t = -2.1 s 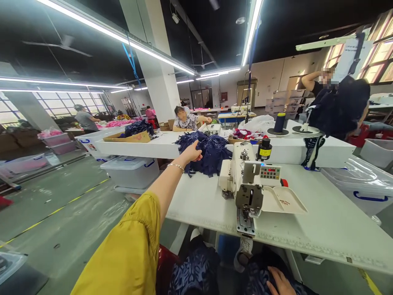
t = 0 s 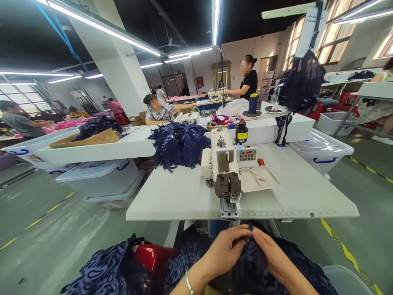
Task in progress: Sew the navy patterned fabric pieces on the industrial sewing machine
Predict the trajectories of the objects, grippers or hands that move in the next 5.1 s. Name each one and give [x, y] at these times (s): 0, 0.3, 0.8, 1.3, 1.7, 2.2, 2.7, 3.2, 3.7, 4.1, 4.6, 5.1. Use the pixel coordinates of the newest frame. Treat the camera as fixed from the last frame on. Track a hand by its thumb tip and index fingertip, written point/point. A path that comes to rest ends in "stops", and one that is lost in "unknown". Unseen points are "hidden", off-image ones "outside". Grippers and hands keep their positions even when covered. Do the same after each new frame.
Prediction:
navy patterned fabric piece: [252, 264] [258, 254] [260, 257] [266, 257] [268, 255] [261, 254] [242, 259] [265, 273] [287, 264] [263, 268] [268, 268] [252, 261]
left hand: [245, 244]/[257, 237] [247, 236]/[251, 229] [222, 234]/[233, 216] [228, 229]/[233, 213] [229, 230]/[234, 213] [237, 229]/[234, 213] [212, 234]/[222, 234] [265, 279]/[247, 267] [256, 264]/[247, 264] [248, 243]/[248, 249] [251, 244]/[244, 248] [228, 218]/[229, 211]
right hand: [253, 230]/[240, 229] [250, 213]/[247, 214] [232, 199]/[230, 196] [231, 195]/[227, 189] [231, 196]/[227, 188] [238, 198]/[235, 196] [256, 267]/[256, 263] [246, 256]/[258, 269] [300, 238]/[298, 254] [280, 232]/[274, 224] [248, 225]/[243, 225] [233, 204]/[233, 201]

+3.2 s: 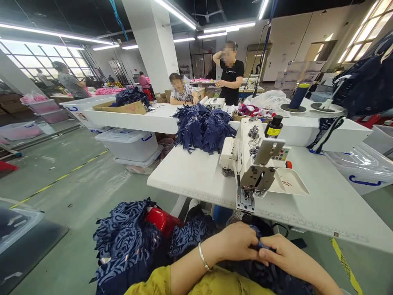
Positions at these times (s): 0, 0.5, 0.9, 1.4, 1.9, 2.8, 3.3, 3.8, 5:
navy patterned fabric piece: [261, 266] [285, 264] [264, 255] [268, 257] [256, 241] [261, 237] [255, 239] [239, 237] [170, 192]
left hand: [275, 275]/[255, 258] [266, 259]/[255, 255] [266, 239]/[262, 244] [268, 241]/[258, 241] [245, 209]/[246, 203] [243, 214]/[251, 204] [245, 215]/[251, 204] [213, 226]/[219, 212] [160, 186]/[163, 185]
right hand: [257, 249]/[266, 263] [322, 252]/[312, 265] [296, 238]/[289, 229] [265, 222]/[258, 220] [252, 197]/[251, 195] [251, 189]/[246, 181] [253, 206]/[254, 210] [263, 235]/[249, 232] [314, 294]/[291, 282]

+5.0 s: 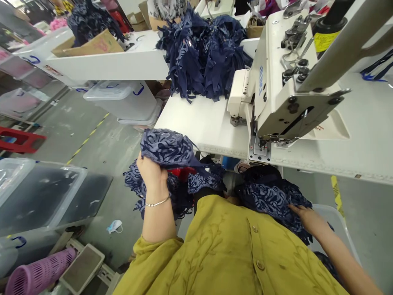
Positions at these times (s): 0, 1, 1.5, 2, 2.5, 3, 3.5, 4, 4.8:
navy patterned fabric piece: [169, 149] [206, 179] [201, 179] stops
navy patterned fabric piece: [267, 197] [267, 197] [257, 195] [268, 202] [273, 198] [268, 189] [274, 190] [274, 188] [252, 188]
left hand: [154, 143]/[158, 142] [202, 190]/[198, 179] [245, 184]/[247, 178] [271, 206]/[265, 204] [266, 179]/[265, 172] [248, 167]/[260, 157] [253, 169]/[261, 156] [258, 168]/[263, 156] [236, 169]/[240, 163]
right hand: [307, 214]/[288, 206] [248, 185]/[248, 179] [269, 190]/[264, 188] [275, 200]/[283, 208] [274, 165]/[272, 164] [271, 138]/[264, 127] [265, 135]/[267, 123] [269, 136]/[272, 126] [278, 192]/[279, 197]

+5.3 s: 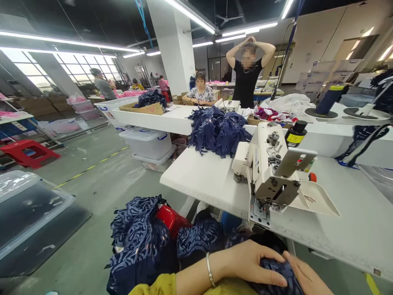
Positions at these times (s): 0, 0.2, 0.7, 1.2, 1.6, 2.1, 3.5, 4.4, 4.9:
navy patterned fabric piece: [276, 277] [272, 270] [258, 258] [273, 256] [278, 257] [276, 254] [203, 234] stops
navy patterned fabric piece: hidden hidden hidden hidden hidden hidden [262, 273] [269, 275] [278, 279]
left hand: [287, 291]/[282, 277] [282, 282]/[282, 273] [254, 223]/[250, 222] [256, 232]/[265, 224] [257, 229]/[265, 220] [257, 228]/[267, 219] [195, 248]/[193, 227] [264, 262]/[268, 267] [271, 251]/[268, 255]

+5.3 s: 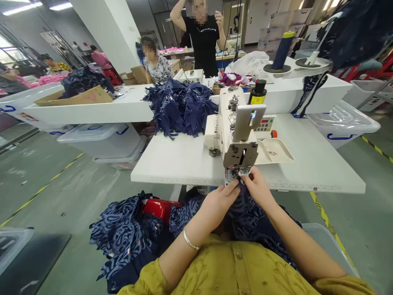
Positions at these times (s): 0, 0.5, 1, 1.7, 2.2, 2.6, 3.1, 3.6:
navy patterned fabric piece: [249, 217] [248, 213] [253, 211] [254, 212] [246, 222] [250, 228] [242, 223] [245, 214]
left hand: [229, 197]/[240, 190] [231, 199]/[238, 186] [233, 197]/[237, 184] [235, 194]/[238, 183] [238, 209]/[247, 204] [231, 213]/[230, 196] [236, 205]/[223, 213] [233, 197]/[241, 187]
right hand: [241, 173]/[241, 173] [240, 170]/[235, 165] [237, 167]/[234, 160] [237, 166]/[235, 157] [238, 210]/[234, 201] [259, 223]/[262, 229] [251, 196]/[251, 198] [240, 174]/[239, 170]

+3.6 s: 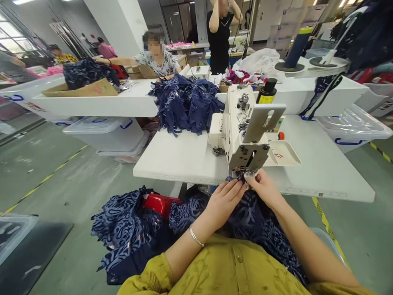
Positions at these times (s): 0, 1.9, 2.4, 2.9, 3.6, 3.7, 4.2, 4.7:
navy patterned fabric piece: [251, 217] [262, 208] [246, 205] stops
navy patterned fabric piece: hidden hidden [249, 223] [248, 220] [248, 217] [248, 216] [261, 228] [253, 218]
right hand: [245, 175]/[244, 171] [264, 206]/[251, 209] [246, 220]/[248, 215] [261, 214]/[255, 215] [260, 213]/[254, 207] [260, 211]/[254, 204] [268, 199]/[257, 201] [245, 171]/[242, 168]

